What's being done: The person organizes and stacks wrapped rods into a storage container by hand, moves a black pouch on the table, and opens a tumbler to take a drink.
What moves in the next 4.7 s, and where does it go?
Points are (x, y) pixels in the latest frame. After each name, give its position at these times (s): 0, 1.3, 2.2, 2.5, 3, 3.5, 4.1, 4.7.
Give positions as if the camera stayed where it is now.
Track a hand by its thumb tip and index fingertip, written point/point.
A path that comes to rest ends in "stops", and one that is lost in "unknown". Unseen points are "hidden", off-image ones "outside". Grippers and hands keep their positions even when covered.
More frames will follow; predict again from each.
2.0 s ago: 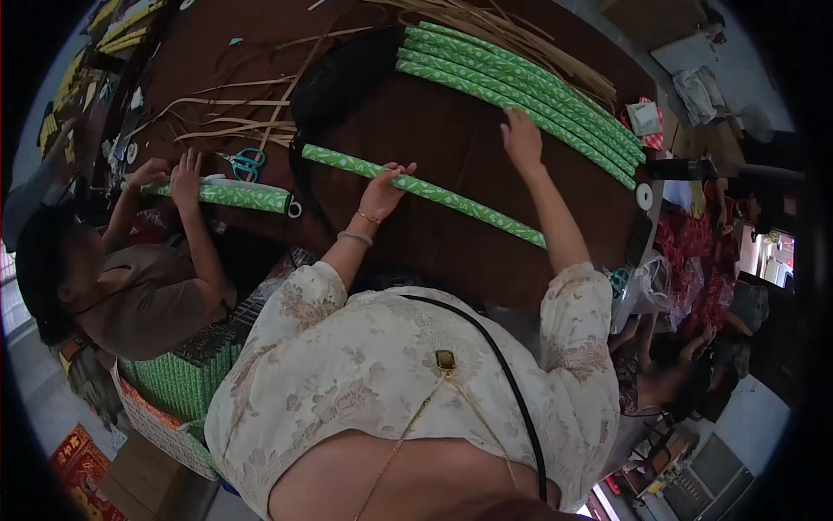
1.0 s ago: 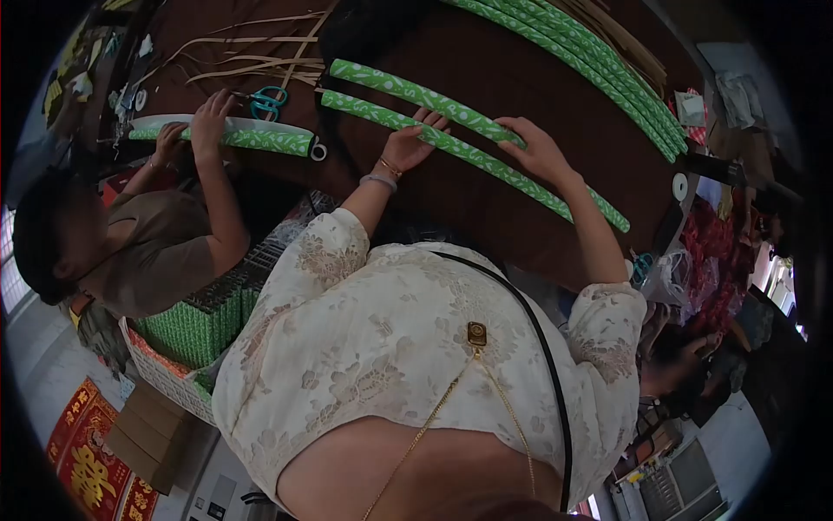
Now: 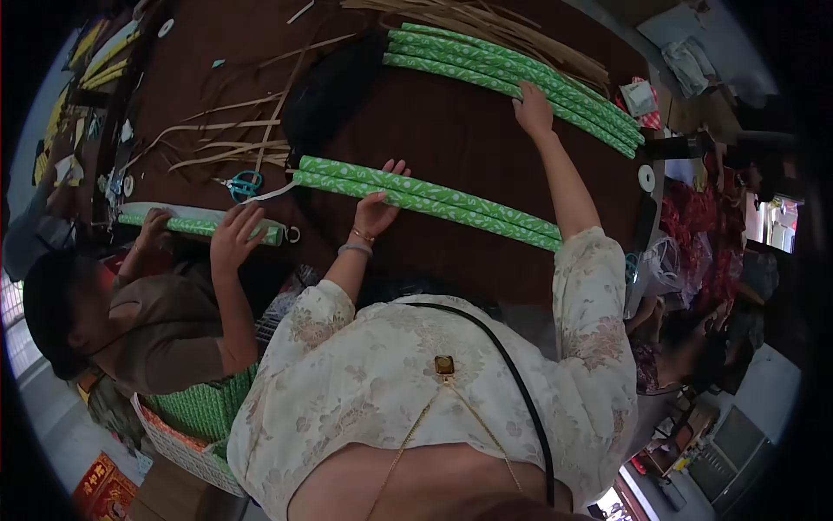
green patterned wrapped rod: (429, 207) (435, 208) (428, 203) (440, 206) (464, 214) (461, 213) (371, 231) (224, 401)
green patterned wrapped rod: (436, 193) (439, 196) (429, 198) (442, 201) (470, 211) (465, 209) (368, 229) (213, 409)
green patterned wrapped rod: (523, 94) (470, 157) (431, 191) (443, 195) (471, 205) (466, 203) (373, 216) (211, 398)
left hand: (384, 194)/(393, 162) (379, 190)/(393, 161) (371, 185)/(393, 162) (374, 185)/(393, 164) (376, 186)/(393, 163) (375, 184)/(392, 163) (336, 246)/(337, 197) (180, 441)/(172, 401)
right hand: (513, 99)/(517, 81) (501, 174)/(500, 162) (462, 211)/(458, 194) (463, 215)/(462, 196) (498, 236)/(505, 194) (508, 233)/(499, 201) (498, 253)/(493, 219) (339, 356)/(296, 341)

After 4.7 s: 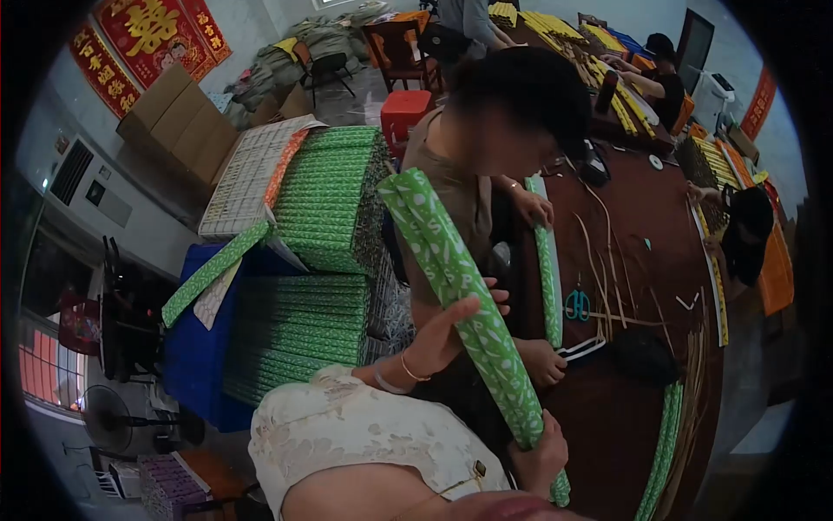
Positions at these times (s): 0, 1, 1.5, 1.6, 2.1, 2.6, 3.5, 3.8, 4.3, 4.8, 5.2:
green patterned wrapped rod: (482, 343) (400, 329) (452, 333) (461, 341) (486, 339) (477, 346) (490, 347) (481, 346) (462, 336) (432, 294) (388, 225)
green patterned wrapped rod: (489, 339) (403, 324) (455, 328) (464, 335) (489, 334) (480, 341) (493, 341) (484, 341) (464, 330) (434, 289) (390, 219)
green patterned wrapped rod: (497, 335) (407, 318) (459, 322) (467, 330) (492, 328) (483, 334) (496, 335) (487, 334) (466, 324) (437, 282) (392, 213)
left hand: (473, 300)/(493, 283) (362, 284)/(368, 282) (425, 290)/(426, 279) (422, 294)/(424, 286) (441, 286)/(441, 279) (392, 287)/(402, 286) (402, 282)/(407, 284) (395, 281)/(403, 285) (401, 285)/(409, 287) (343, 247)/(367, 248) (319, 194)/(340, 195)
right hand: (520, 441)/(546, 413) (503, 365)/(525, 340) (625, 408)/(610, 392) (628, 405)/(612, 386) (638, 400)/(627, 377) (639, 385)/(628, 360) (629, 376)/(616, 359) (625, 374)/(613, 358) (626, 370)/(621, 357) (632, 354)/(635, 323) (477, 274)/(525, 212)

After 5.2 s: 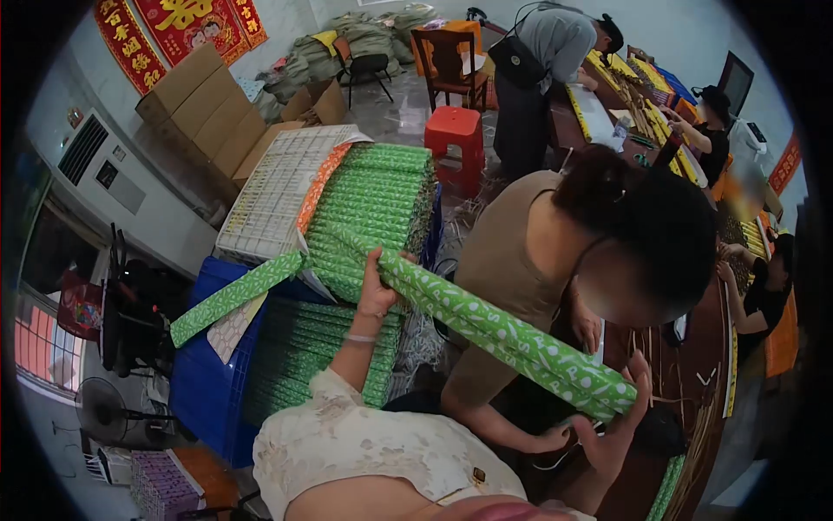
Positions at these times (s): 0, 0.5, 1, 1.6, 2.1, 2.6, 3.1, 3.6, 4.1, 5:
green patterned wrapped rod: (475, 326) (402, 247) (385, 208) (401, 157) (410, 162) (378, 183) (377, 179) (391, 183) (378, 180) (378, 171)
green patterned wrapped rod: (478, 319) (403, 243) (386, 204) (402, 155) (411, 159) (379, 180) (378, 176) (391, 180) (378, 177) (379, 167)
green patterned wrapped rod: (482, 313) (402, 238) (385, 200) (402, 151) (410, 156) (378, 176) (377, 172) (390, 176) (378, 173) (380, 163)
left hand: (375, 246)/(400, 252) (343, 222)/(362, 223) (332, 203)/(349, 201) (362, 157)/(379, 153) (371, 155)/(380, 155) (340, 169)/(344, 172) (357, 177)/(337, 169) (354, 175)/(335, 172) (358, 182)/(329, 176) (416, 239)/(412, 224)
right hand: (577, 417)/(640, 370) (503, 296)/(498, 253) (478, 224)/(458, 191) (512, 151)/(483, 131) (512, 168)/(496, 150) (456, 207)/(448, 190) (420, 174)/(421, 167) (463, 171)/(466, 181) (433, 165)/(423, 171) (392, 246)/(393, 231)

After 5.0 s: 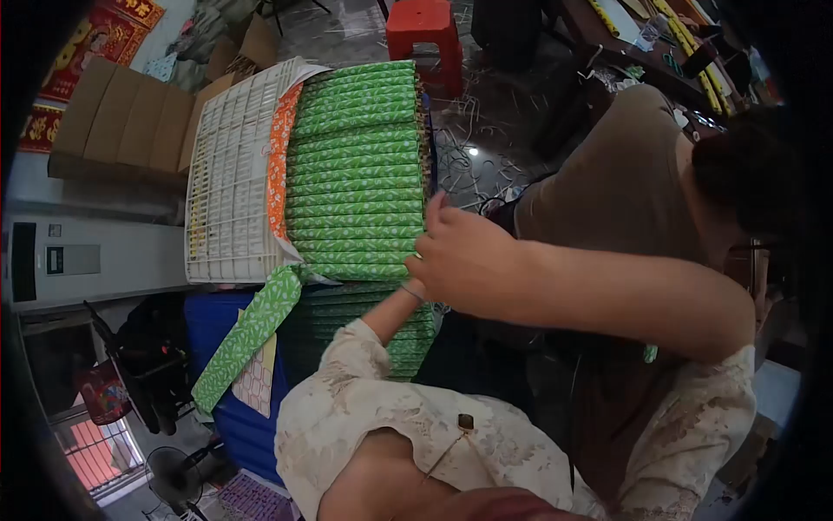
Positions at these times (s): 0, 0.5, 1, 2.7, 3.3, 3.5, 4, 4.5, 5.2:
green patterned wrapped rod: hidden hidden (709, 475) (690, 492) (687, 476) (690, 473) (682, 471) stops
green patterned wrapped rod: hidden hidden (690, 452) (690, 452) (684, 444) (682, 447) (680, 444) (657, 452) (660, 451)
left hand: (449, 213)/(435, 190) (511, 386)/(508, 378) (572, 428)/(568, 417) (669, 440)/(671, 432) (656, 429)/(657, 426) (655, 430)/(658, 425) (655, 430)/(660, 418) (660, 423)/(664, 410) (664, 419)/(665, 411)
right hand: (449, 284)/(442, 255) (658, 418)/(663, 398) (664, 472)/(669, 462) (648, 463)/(657, 457) (678, 442)/(684, 439) (675, 451)/(682, 447) (665, 458)/(674, 451) (650, 447)/(652, 439) (677, 445)/(683, 443)

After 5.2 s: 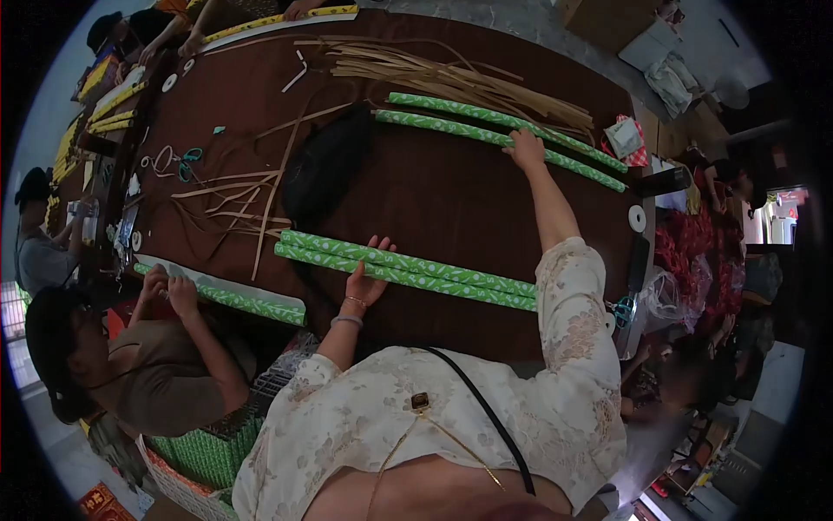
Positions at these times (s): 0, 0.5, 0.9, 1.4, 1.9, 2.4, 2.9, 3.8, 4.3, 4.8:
green patterned wrapped rod: (416, 280) (417, 280) (404, 277) (406, 274) (418, 277) (412, 275) (425, 279) (404, 276) (418, 283) (433, 289)
green patterned wrapped rod: (419, 266) (411, 274) (396, 281) (398, 277) (417, 275) (419, 267) (425, 279) (394, 285) (412, 285) (446, 287)
green patterned wrapped rod: (508, 141) (474, 198) (410, 266) (408, 263) (420, 267) (415, 265) (428, 270) (407, 266) (420, 268) (440, 272)
green patterned wrapped rod: (514, 122) (514, 122) (514, 122) (514, 122) (514, 122) (516, 135) (495, 173) (406, 264) (420, 265) (442, 270)
left hand: (360, 262)/(375, 236) (360, 262)/(377, 235) (356, 269)/(376, 235) (355, 267)/(377, 236) (358, 267)/(376, 239) (359, 267)/(379, 239) (359, 266)/(378, 238) (346, 279)/(378, 237) (355, 276)/(379, 238) (354, 266)/(379, 237)
right hand: (507, 150)/(512, 134) (496, 215)/(493, 194) (435, 280)/(430, 260) (427, 286)/(420, 267) (460, 170)/(460, 153) (498, 134)/(500, 123) (476, 178)/(468, 149) (394, 283)/(376, 259) (395, 280)/(371, 262) (434, 293)/(421, 275)

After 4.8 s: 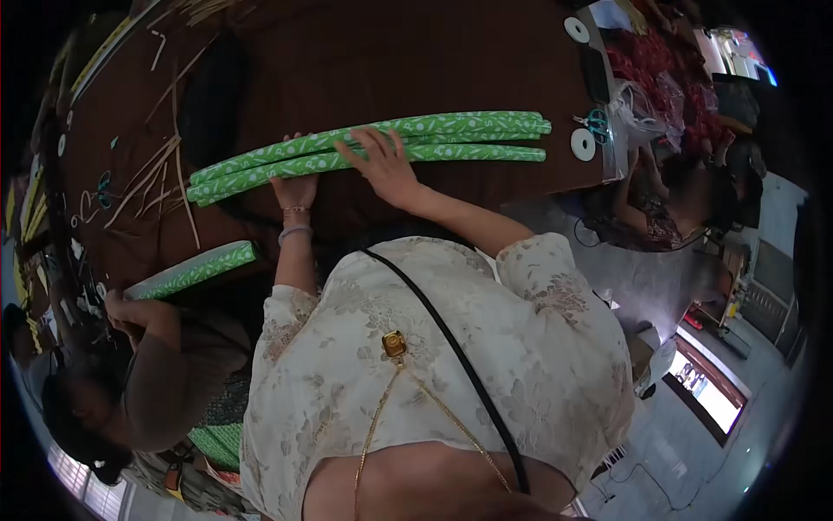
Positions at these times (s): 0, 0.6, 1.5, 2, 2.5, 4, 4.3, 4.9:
green patterned wrapped rod: (364, 156) (360, 152) (346, 151) (314, 157) (243, 309) (264, 433) (252, 443) (252, 446)
green patterned wrapped rod: (364, 141) (358, 143) (343, 142) (312, 148) (234, 301) (259, 432) (248, 442) (249, 445)
green patterned wrapped rod: (364, 135) (357, 138) (342, 137) (311, 143) (228, 296) (256, 431) (245, 441) (246, 445)
green patterned wrapped rod: (364, 132) (354, 133) (339, 133) (307, 141) (220, 303) (251, 437) (241, 445) (242, 448)
left hand: (269, 173)/(289, 135) (275, 171)/(283, 134) (275, 178)/(282, 139) (269, 185)/(275, 139) (214, 418)/(174, 349) (254, 456)/(249, 444) (249, 461)/(248, 450) (257, 468)/(262, 465)
right hand: (367, 160)/(339, 145) (457, 145)/(438, 116) (497, 133)/(476, 100) (487, 132)/(471, 104) (468, 76)/(432, 72) (275, 387)/(250, 389) (253, 409)/(231, 409) (241, 418)/(227, 426)

